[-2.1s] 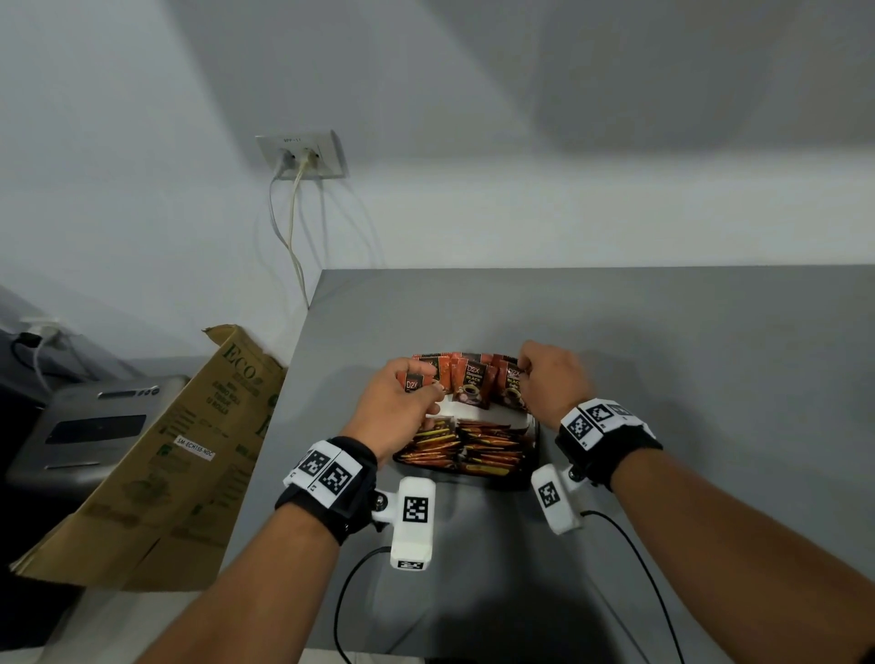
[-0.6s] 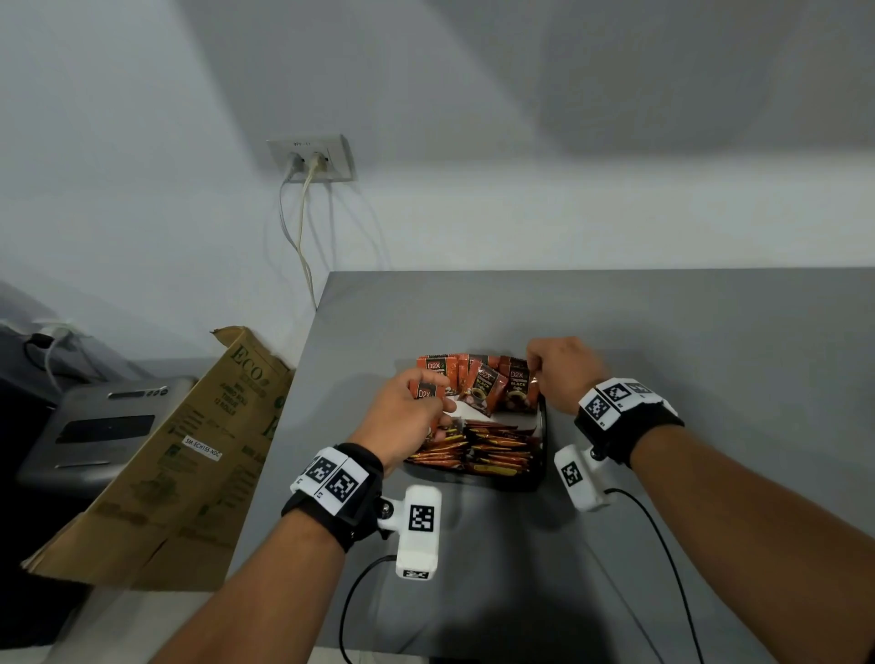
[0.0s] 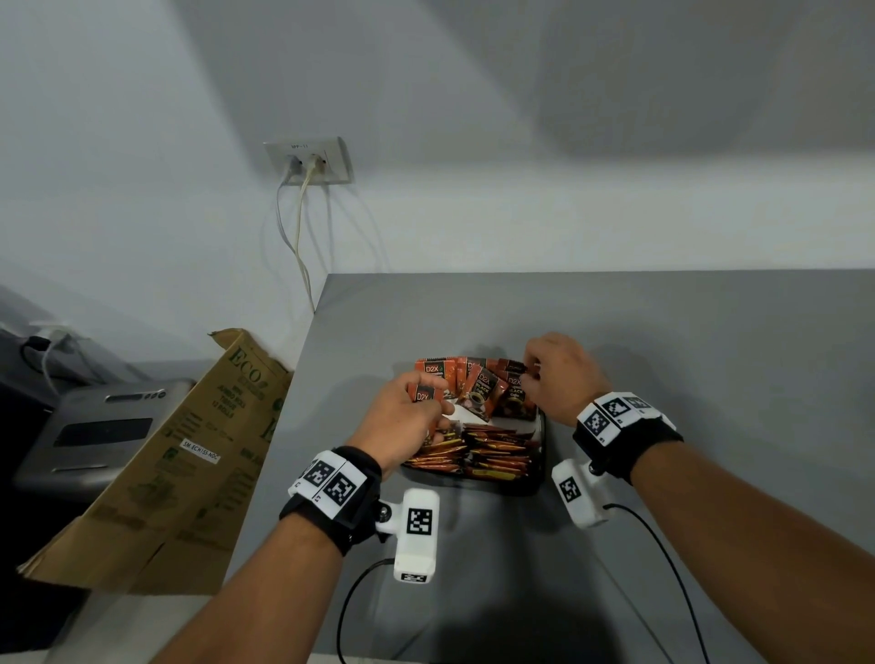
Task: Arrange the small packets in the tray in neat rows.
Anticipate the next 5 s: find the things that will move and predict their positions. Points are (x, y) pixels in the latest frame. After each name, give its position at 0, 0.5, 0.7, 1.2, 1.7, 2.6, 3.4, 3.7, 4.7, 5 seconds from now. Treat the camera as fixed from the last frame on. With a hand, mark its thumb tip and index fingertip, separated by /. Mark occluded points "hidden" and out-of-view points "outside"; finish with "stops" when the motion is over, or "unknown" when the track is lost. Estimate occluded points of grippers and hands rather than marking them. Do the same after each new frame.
orange and black coffee packet: hidden hidden hidden (468, 361) (430, 380) (461, 359) (473, 388) (474, 387) hidden hidden
orange and black coffee packet: (424, 392) (414, 390) (413, 390) (396, 375) (364, 397) hidden hidden hidden hidden hidden
left hand: (433, 413)/(447, 389) (426, 411)/(439, 385) (422, 416)/(439, 387) (416, 375)/(414, 364) (379, 402)/(384, 387) (421, 375)/(410, 363) (407, 412)/(409, 404) (424, 420)/(422, 408) (425, 404)/(431, 385) (411, 408)/(420, 390)
right hand: (523, 373)/(531, 371) (497, 394)/(491, 390) (497, 385)/(488, 378) (488, 352)/(481, 348) (450, 378)/(445, 376) (480, 350)/(472, 344) (497, 369)/(487, 368) (505, 390)/(499, 387) (461, 396)/(457, 386) (453, 396)/(454, 388)

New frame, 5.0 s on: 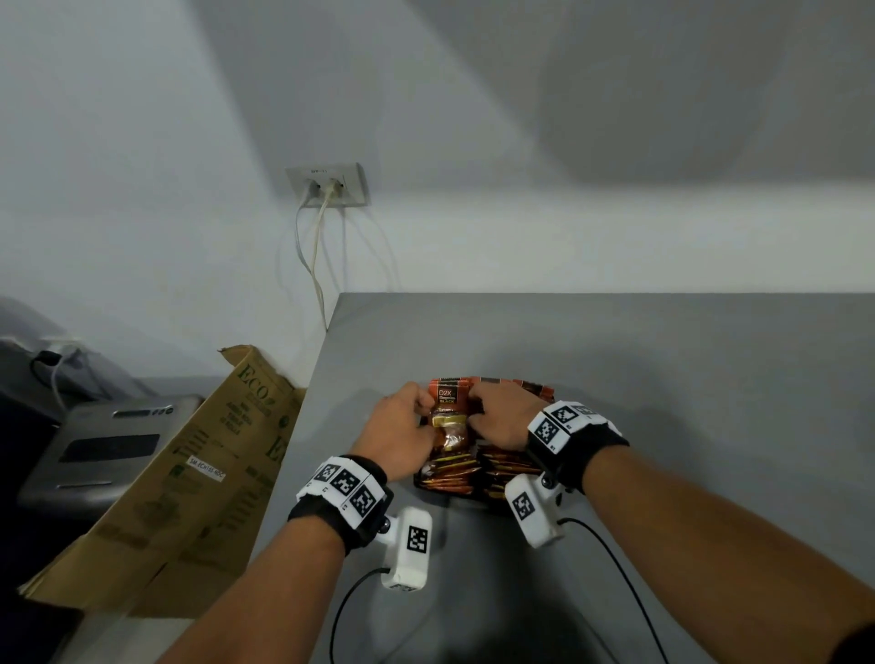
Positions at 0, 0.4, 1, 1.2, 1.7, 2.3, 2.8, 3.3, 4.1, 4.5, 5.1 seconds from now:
bunch of orange coffee packets: (451, 433) (448, 433) (437, 434) (443, 437) (444, 437) (477, 373) (479, 411) (490, 379) (505, 389) (504, 383) (516, 376)
left hand: (427, 429)/(436, 411) (422, 435)/(431, 417) (422, 446)/(436, 418) (425, 445)/(436, 422) (441, 457)/(417, 413) (462, 388)/(438, 371) (499, 397)/(503, 378) (509, 384)/(498, 359) (511, 399)/(511, 382) (503, 357)/(500, 358) (491, 370)/(502, 353)
right hand: (467, 417)/(468, 408) (463, 421)/(465, 412) (451, 439)/(452, 437) (458, 457)/(452, 437) (457, 427)/(452, 434) (500, 366)/(490, 370) (478, 463)/(466, 354) (514, 381)/(515, 359) (542, 381)/(530, 364) (543, 370)/(535, 366) (551, 369)/(549, 342)

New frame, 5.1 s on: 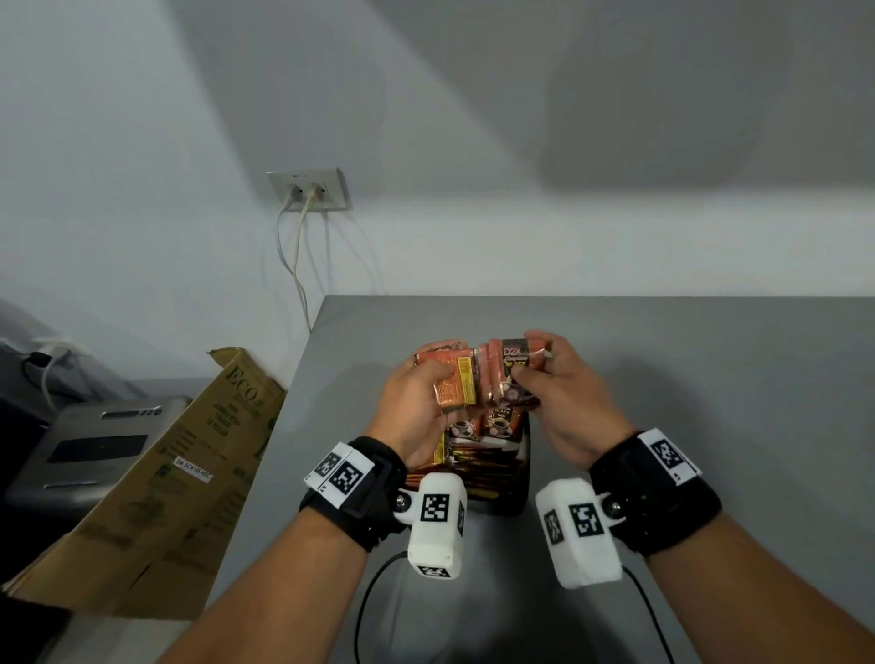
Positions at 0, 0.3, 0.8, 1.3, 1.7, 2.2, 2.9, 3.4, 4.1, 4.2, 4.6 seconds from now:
bunch of orange coffee packets: (480, 374) (476, 378) (469, 377) (471, 393) (483, 381) (482, 388) (475, 400) (473, 404) (415, 392) (413, 392) (405, 397)
orange and black coffee packet: hidden hidden hidden hidden hidden hidden hidden hidden (504, 392) (502, 407) (496, 409)
left hand: (456, 368)/(467, 352) (471, 369)/(468, 361) (454, 390)/(449, 370) (464, 385)/(465, 371) (452, 377)/(448, 355) (457, 387)/(468, 376) (491, 403)/(481, 367) (485, 400)/(490, 374) (436, 391)/(430, 366) (435, 396)/(431, 375) (420, 414)/(426, 384)
right hand: (513, 367)/(513, 341) (504, 372)/(491, 360) (506, 384)/(501, 371) (493, 398)/(480, 383) (517, 381)/(505, 360) (496, 394)/(505, 363) (471, 449)/(460, 359) (464, 450)/(449, 367) (524, 376)/(513, 375) (520, 391)/(507, 389) (518, 403)/(501, 401)

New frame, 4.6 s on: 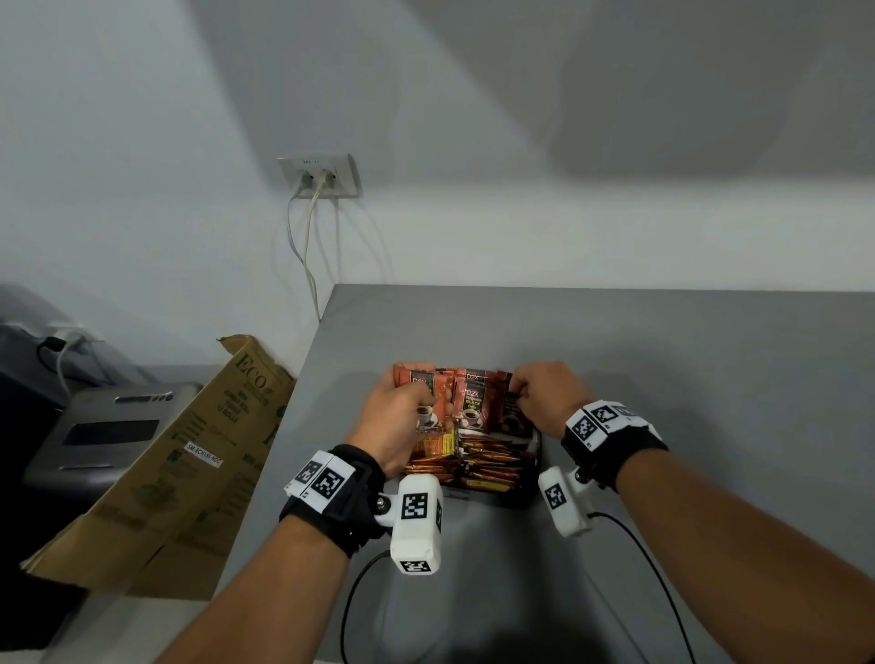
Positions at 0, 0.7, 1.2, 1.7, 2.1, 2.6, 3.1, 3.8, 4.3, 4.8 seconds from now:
bunch of orange coffee packets: (416, 387) (434, 379) (421, 391) (457, 389) (398, 387) (400, 393) (434, 392) hidden hidden hidden
orange and black coffee packet: (507, 401) (521, 414) hidden hidden hidden hidden hidden hidden hidden hidden
orange and black coffee packet: hidden (505, 379) (508, 405) hidden hidden hidden hidden hidden hidden hidden
left hand: (431, 405)/(437, 375) (462, 383)/(448, 371) (428, 405)/(442, 387) (474, 409)/(462, 374) (419, 392)/(412, 381) (419, 410)/(422, 396) (449, 412)/(441, 385) (438, 430)/(449, 425) (432, 429)/(447, 427) (425, 444)/(435, 459)
right hand: (530, 396)/(512, 394) (528, 372)/(518, 368) (529, 398)/(513, 398) (488, 382)/(476, 369) (491, 388)/(481, 387) (492, 392)/(476, 392) (463, 379)/(454, 372) (504, 392)/(495, 393) (498, 396)/(489, 401) (458, 393)/(442, 395)

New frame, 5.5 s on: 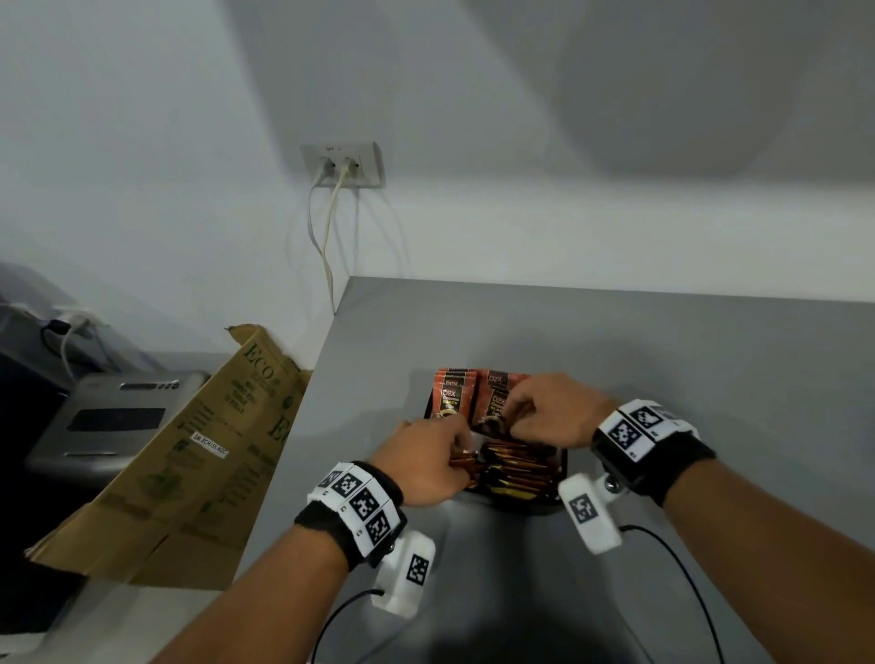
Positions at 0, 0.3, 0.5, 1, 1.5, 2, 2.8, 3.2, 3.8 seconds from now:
bunch of orange coffee packets: hidden (501, 440) (503, 438) (501, 438) (505, 433) (551, 403) (520, 390) (526, 389) (511, 378)
left hand: (463, 474)/(471, 450) (489, 473)/(493, 445) (490, 472)/(496, 449) (492, 474)/(502, 457) (499, 463)/(506, 457) (513, 463)/(509, 441) (543, 390)/(550, 372) (539, 400)/(551, 367) (538, 382)/(531, 359)
right hand: (510, 428)/(501, 422) (514, 454)/(506, 435) (517, 451)/(509, 438) (513, 447)/(501, 430) (523, 439)/(512, 438) (562, 410)/(550, 396) (519, 443)/(506, 338) (515, 432)/(519, 329) (565, 402)/(551, 391)

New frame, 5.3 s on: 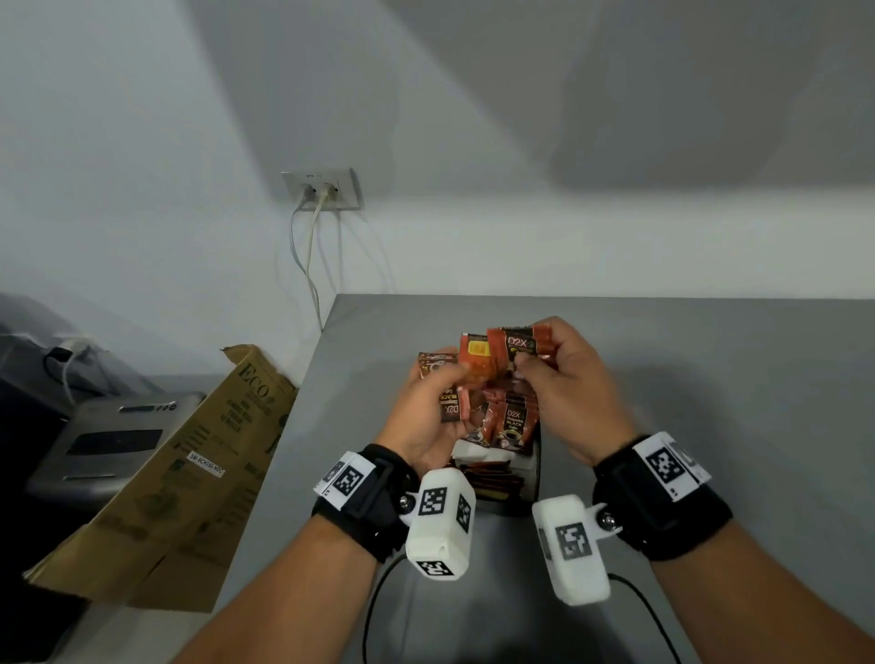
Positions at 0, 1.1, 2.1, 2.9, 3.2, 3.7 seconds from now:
bunch of orange coffee packets: (485, 360) (470, 376) (482, 378) (497, 386) (486, 390) (479, 404)
left hand: (475, 367)/(472, 364) (466, 395)/(464, 370) (461, 390)/(453, 371) (460, 388)/(447, 370) (463, 377)/(491, 372) (493, 375)/(513, 374)
right hand: (519, 356)/(511, 348) (506, 377)/(500, 364) (508, 387)/(504, 366) (528, 397)/(515, 376) (493, 398)/(497, 372) (470, 453)/(458, 352)

